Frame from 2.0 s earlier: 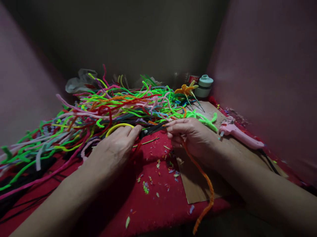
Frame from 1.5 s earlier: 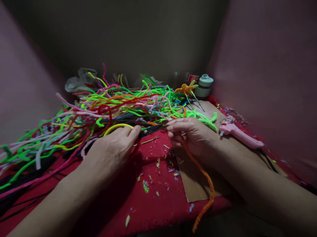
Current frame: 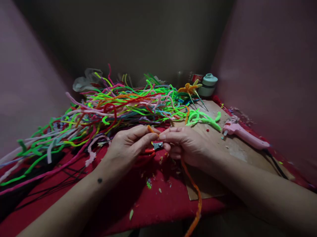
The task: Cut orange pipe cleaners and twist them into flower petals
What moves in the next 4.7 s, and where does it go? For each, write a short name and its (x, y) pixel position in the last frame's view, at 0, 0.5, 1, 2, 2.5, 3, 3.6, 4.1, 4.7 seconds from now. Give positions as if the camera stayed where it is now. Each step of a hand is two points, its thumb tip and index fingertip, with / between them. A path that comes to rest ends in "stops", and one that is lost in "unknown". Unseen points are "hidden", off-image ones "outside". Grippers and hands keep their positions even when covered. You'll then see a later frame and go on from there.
orange pipe cleaner: (188, 176) (181, 170) (154, 138) (121, 128) (107, 121) (105, 120) (154, 120) (158, 122) (149, 147)
left hand: (157, 136)/(157, 139) (138, 120)/(137, 125) (142, 120)/(141, 125) (103, 106)/(110, 106) (81, 100)/(90, 99) unknown
right hand: (160, 138)/(165, 141) (158, 143)/(155, 148) (158, 143)/(153, 149) (158, 151)/(151, 158) (158, 138)/(159, 141) (159, 136)/(160, 138) (167, 119)/(162, 122) (168, 121)/(164, 121) (153, 153)/(163, 161)

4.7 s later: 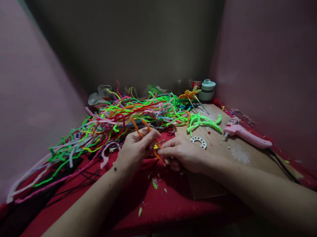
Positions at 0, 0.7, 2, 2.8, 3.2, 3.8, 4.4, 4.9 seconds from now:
orange pipe cleaner: (154, 149) (147, 137) (143, 132) (150, 128) (149, 128) (149, 128) (153, 129) (156, 132)
left hand: (160, 132)/(158, 139) (146, 122)/(148, 131) (158, 135)/(156, 132) (161, 133)/(154, 138) (157, 130)/(152, 137) (158, 131)/(153, 136) (160, 134)/(156, 139) (162, 135)/(160, 139)
right hand: (158, 154)/(167, 161) (156, 151)/(159, 160) (155, 145)/(158, 152) (158, 143)/(156, 151) (158, 146)/(162, 153) (158, 148)/(161, 155) (158, 144)/(160, 150) (159, 143)/(162, 150)

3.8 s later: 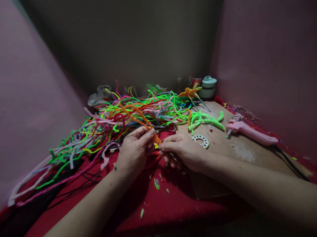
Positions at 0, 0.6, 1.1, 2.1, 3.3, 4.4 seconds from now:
orange pipe cleaner: (149, 126) (153, 128) (156, 131) (157, 131) (153, 152) (157, 141)
left hand: (158, 130)/(153, 135) (161, 132)/(156, 138) (163, 134)/(160, 138) (160, 137)/(160, 136) (162, 152)/(159, 157) (162, 147)/(160, 156)
right hand: (159, 147)/(162, 155) (158, 143)/(160, 149) (160, 142)/(163, 149) (162, 140)/(163, 145) (165, 154)/(169, 163) (165, 153)/(167, 161)

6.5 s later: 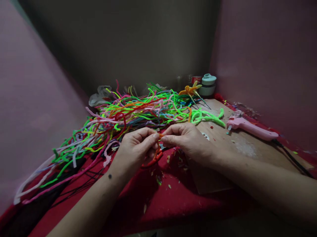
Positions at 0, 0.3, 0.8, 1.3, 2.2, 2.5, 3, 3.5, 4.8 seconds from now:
orange pipe cleaner: (160, 137) (159, 134) (162, 136) (162, 137) (165, 147) (168, 135) stops
left hand: (161, 134)/(159, 143) (158, 130)/(157, 133) (160, 132)/(159, 131) (161, 132)/(161, 131) (166, 133)/(165, 136) (165, 131)/(163, 133) (170, 139)/(167, 149) (168, 137)/(169, 141) (161, 141)/(165, 140)
right hand: (161, 140)/(161, 142) (159, 137)/(160, 141) (159, 143)/(163, 149) (159, 145)/(164, 154) (159, 141)/(160, 149) (163, 132)/(166, 134) (163, 133)/(164, 134) (167, 126)/(170, 129) (166, 136)/(170, 140)

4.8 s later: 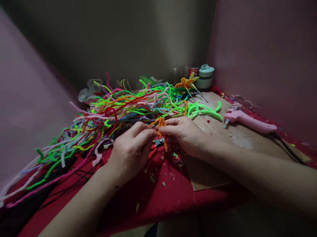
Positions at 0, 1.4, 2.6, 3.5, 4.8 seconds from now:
left hand: (154, 138)/(158, 137) (159, 134)/(155, 136) (160, 144)/(159, 144) (161, 140)/(160, 145) (164, 135)/(160, 140)
right hand: (159, 132)/(163, 136) (159, 136)/(156, 134) (158, 132)/(161, 132) (158, 133)/(159, 132) (162, 138)/(160, 135)

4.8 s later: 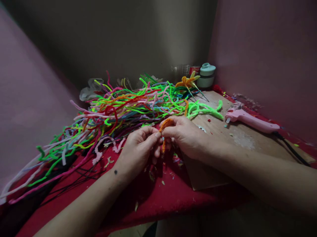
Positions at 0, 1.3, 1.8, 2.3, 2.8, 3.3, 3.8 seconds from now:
orange pipe cleaner: (164, 129) (157, 123) (158, 128) (164, 134) stops
left hand: (164, 134)/(160, 139) (159, 132)/(157, 131) (163, 136)/(159, 142) (164, 140)/(160, 140) (163, 141)/(161, 146) (163, 142)/(160, 139) (166, 143)/(166, 145)
right hand: (161, 137)/(160, 133) (158, 130)/(159, 133) (158, 126)/(159, 128) (158, 122)/(162, 131) (157, 123)/(162, 132) (157, 123)/(163, 129) (154, 126)/(161, 130)

